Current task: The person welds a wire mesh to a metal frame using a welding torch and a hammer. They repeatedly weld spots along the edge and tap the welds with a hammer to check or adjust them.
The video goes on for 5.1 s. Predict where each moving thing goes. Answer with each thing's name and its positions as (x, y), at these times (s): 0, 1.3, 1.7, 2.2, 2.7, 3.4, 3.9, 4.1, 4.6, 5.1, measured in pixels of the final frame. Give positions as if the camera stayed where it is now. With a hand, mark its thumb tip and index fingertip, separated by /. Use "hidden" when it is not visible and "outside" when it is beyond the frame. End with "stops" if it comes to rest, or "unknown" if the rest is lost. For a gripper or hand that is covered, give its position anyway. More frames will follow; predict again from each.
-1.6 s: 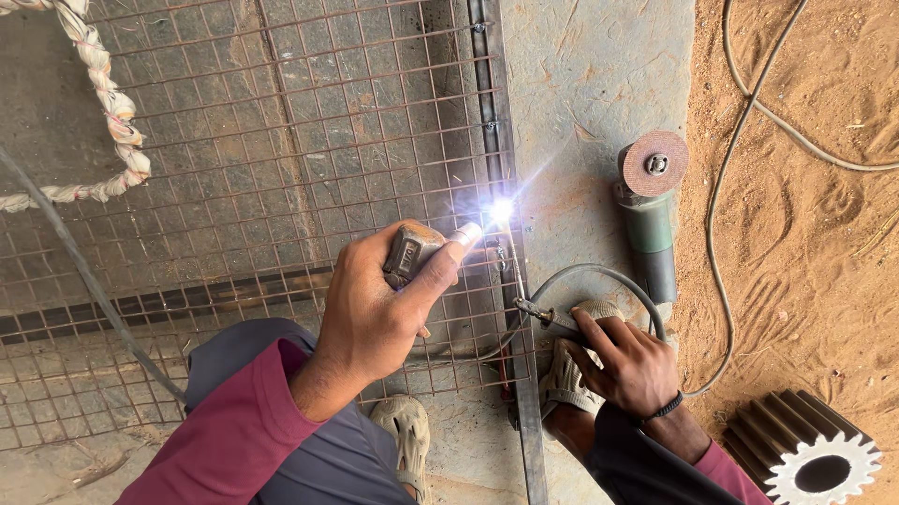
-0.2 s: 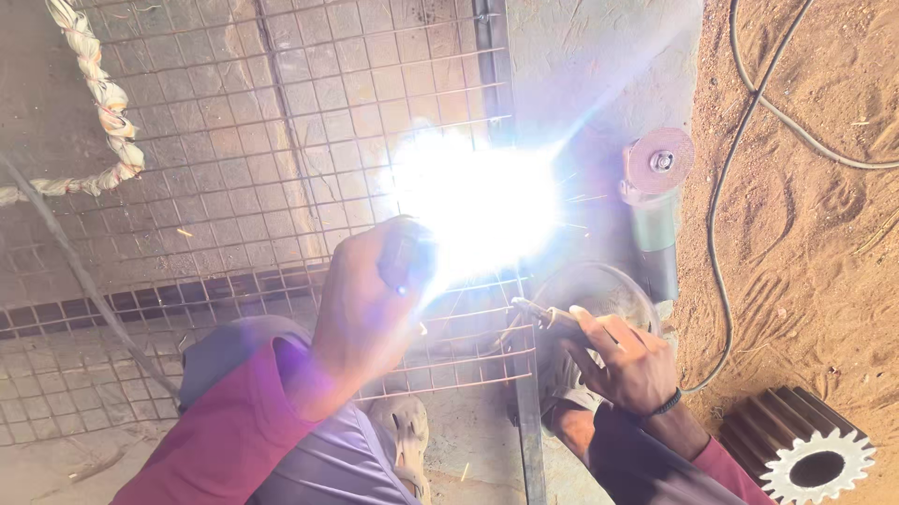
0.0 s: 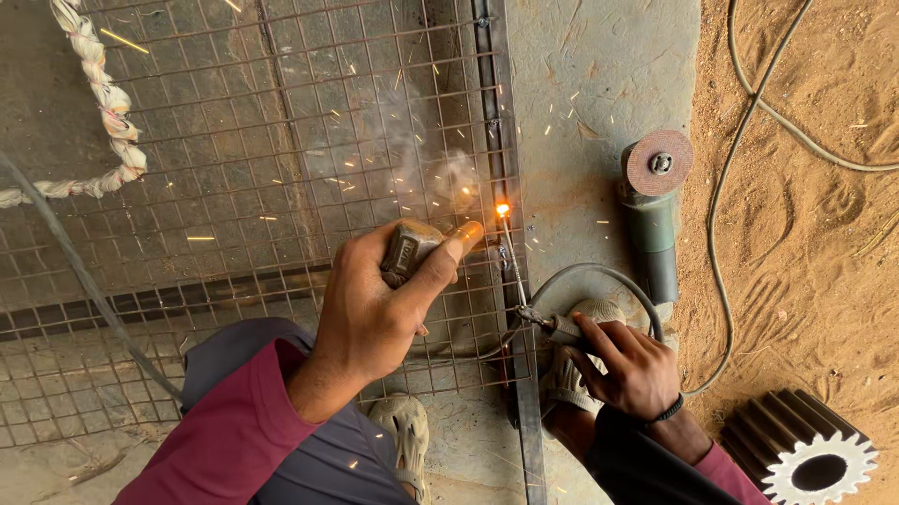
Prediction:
hammer with wooden handle: (417, 254) (417, 253) (416, 251) (416, 249) (415, 249) (416, 252) (417, 251) (418, 250) (433, 247) (431, 149)
welding electrode holder with rod: (563, 331) (563, 330) (564, 330) (570, 321) (572, 320) (572, 320) (571, 319) (571, 319) (575, 318) (580, 313)
left hand: (456, 247)/(442, 279) (452, 250)/(442, 278) (453, 246)/(443, 274) (455, 243)/(443, 272) (453, 246)/(440, 272) (456, 249)/(441, 275) (457, 248)/(443, 270) (460, 245)/(442, 270) (438, 289)/(470, 224) (441, 196)/(449, 157)
right hand: (568, 349)/(578, 312) (567, 350)/(578, 312) (568, 349)/(578, 312) (572, 342)/(587, 305) (574, 341)/(588, 304) (573, 340)/(587, 303) (571, 338)/(586, 301) (571, 338)/(586, 301) (574, 336)/(592, 301) (583, 332)/(603, 300)

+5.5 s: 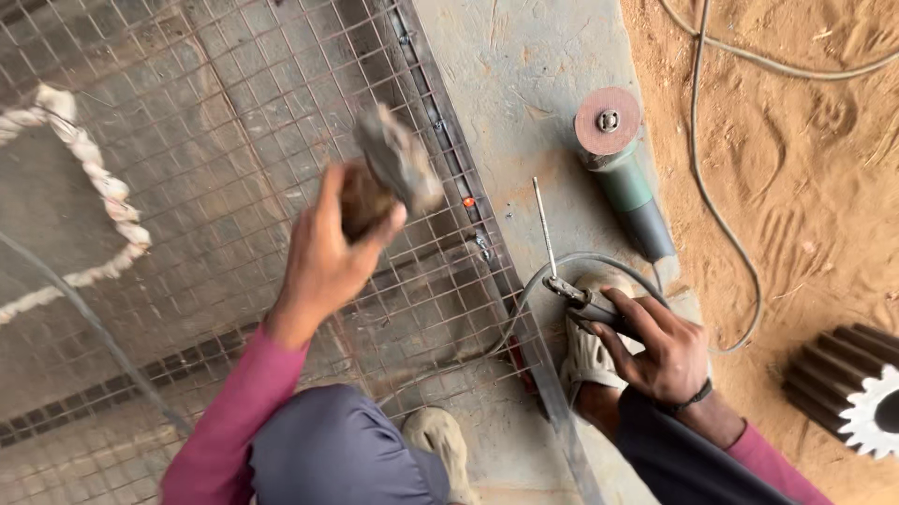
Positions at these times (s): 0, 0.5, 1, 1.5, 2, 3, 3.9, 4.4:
hammer with wooden handle: (386, 171) (376, 238) (418, 231) (459, 266) (444, 264) (348, 292) (414, 300) (397, 281)
left hand: (394, 224)/(367, 197) (385, 273)/(366, 283) (414, 261)/(393, 264) (451, 292)/(425, 287) (435, 299)/(418, 283) (394, 331)/(387, 295) (454, 310)/(440, 290) (433, 272)/(421, 260)
right hand: (597, 332)/(608, 293) (591, 328)/(603, 289) (589, 328)/(603, 287) (596, 323)/(608, 284) (594, 321)/(604, 282) (594, 312)/(605, 275) (598, 314)/(609, 277) (595, 326)/(598, 289)

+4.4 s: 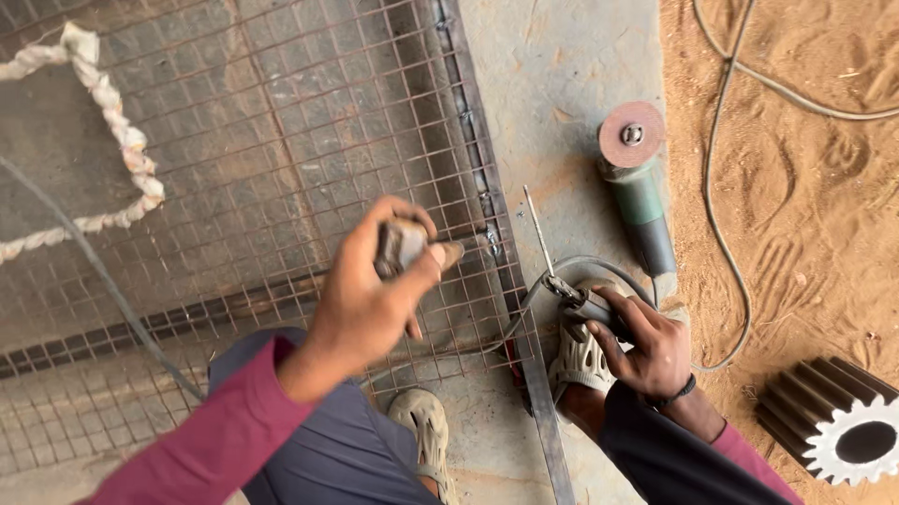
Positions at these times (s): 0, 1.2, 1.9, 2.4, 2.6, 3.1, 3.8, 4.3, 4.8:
hammer with wooden handle: (407, 251) (410, 302) (422, 307) (432, 314) (428, 311) (422, 311) (426, 318) stops
welding electrode holder with rod: (590, 306) (577, 320) stops
left hand: (445, 247)/(434, 234) (437, 315)/(426, 295) (451, 332)/(441, 308) (458, 338)/(449, 312) (457, 334)/(446, 309) (452, 329)/(442, 303) (453, 342)/(446, 313) stops
right hand: (590, 322)/(598, 287) (581, 345)/(583, 300) stops

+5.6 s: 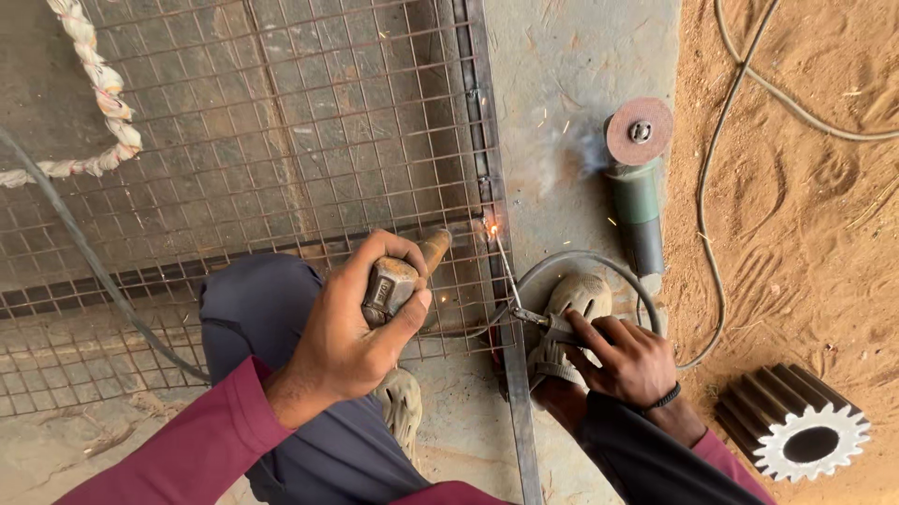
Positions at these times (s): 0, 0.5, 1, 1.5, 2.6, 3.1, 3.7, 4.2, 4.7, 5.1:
hammer with wooden handle: (398, 282) (410, 253) (422, 156) (474, 285) (438, 272) (448, 291) (362, 290) (434, 317) (414, 337) (434, 353)
welding electrode holder with rod: (559, 328) (566, 317) (581, 292) (587, 309) (585, 296) (589, 295) (594, 306) (591, 303) stops
left hand: (428, 300)/(419, 276) (443, 264)/(439, 200) (445, 211)/(424, 215) (473, 297)/(463, 293) (444, 298)/(435, 295) (442, 332)/(466, 315) (411, 323)/(397, 253) (444, 371)/(458, 300) (434, 360)/(419, 311) (447, 384)/(437, 346)
right hand: (568, 350)/(569, 310) (568, 340)/(580, 303) (573, 321)/(593, 286) (580, 318)/(607, 278) (578, 314)/(601, 278) (581, 316)/(605, 279) (589, 314)/(613, 280) (585, 317)/(608, 278) stops

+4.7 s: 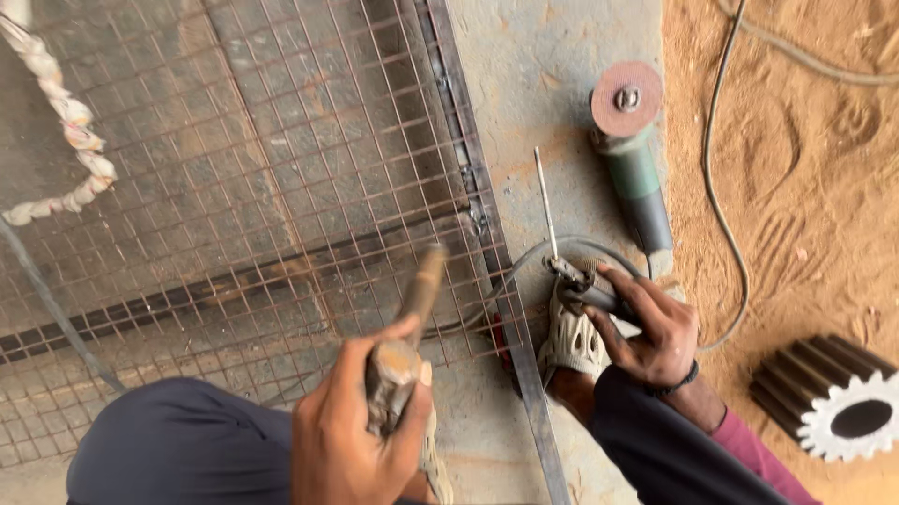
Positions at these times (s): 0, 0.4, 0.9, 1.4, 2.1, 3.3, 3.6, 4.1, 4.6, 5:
hammer with wooden handle: (403, 351) (428, 363) (440, 356) (426, 354) (475, 382) (446, 381) stops
welding electrode holder with rod: (590, 289) (591, 287) (582, 309) (576, 321) (586, 322) (581, 319) (584, 336) (581, 321) stops
left hand: (426, 372)/(405, 322) (445, 394)/(430, 356) (457, 393)/(446, 353) (434, 392)/(422, 360) (523, 449)/(500, 426) (463, 444)/(447, 439) (458, 445)/(444, 441) (464, 453)/(452, 451) stops
right hand: (588, 307)/(604, 266) (586, 305)/(603, 264) (578, 331)/(586, 290) (583, 342)/(587, 303) (594, 341)/(594, 300) (594, 340)/(590, 300) (604, 348)/(591, 304) (598, 344)/(586, 300) (611, 352)/(590, 306) (614, 348)/(587, 301)

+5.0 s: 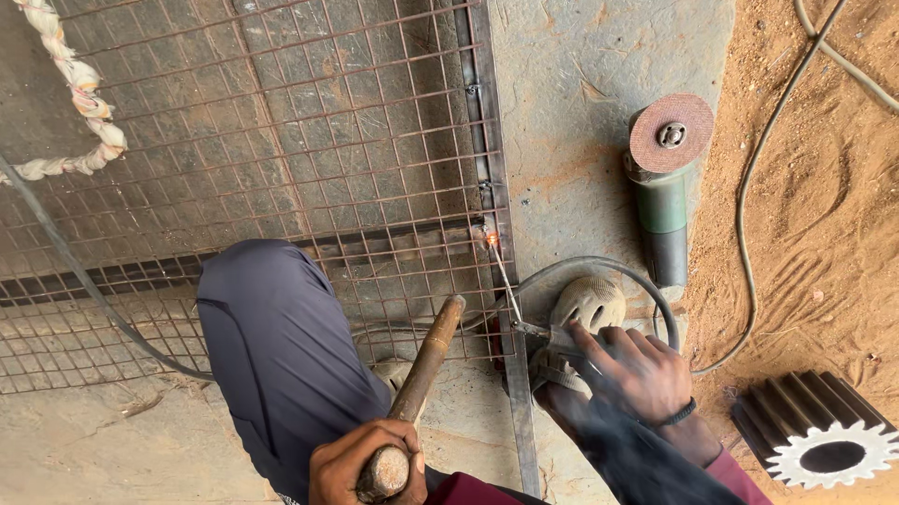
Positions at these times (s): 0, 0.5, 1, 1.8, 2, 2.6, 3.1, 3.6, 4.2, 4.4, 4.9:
right hand: (590, 369)/(572, 320) (588, 367)/(571, 323) (576, 364)/(573, 324) (587, 369)/(573, 327) (580, 367)/(572, 325) (574, 360)/(573, 321) (582, 363)/(576, 323) (573, 362)/(572, 321) stops

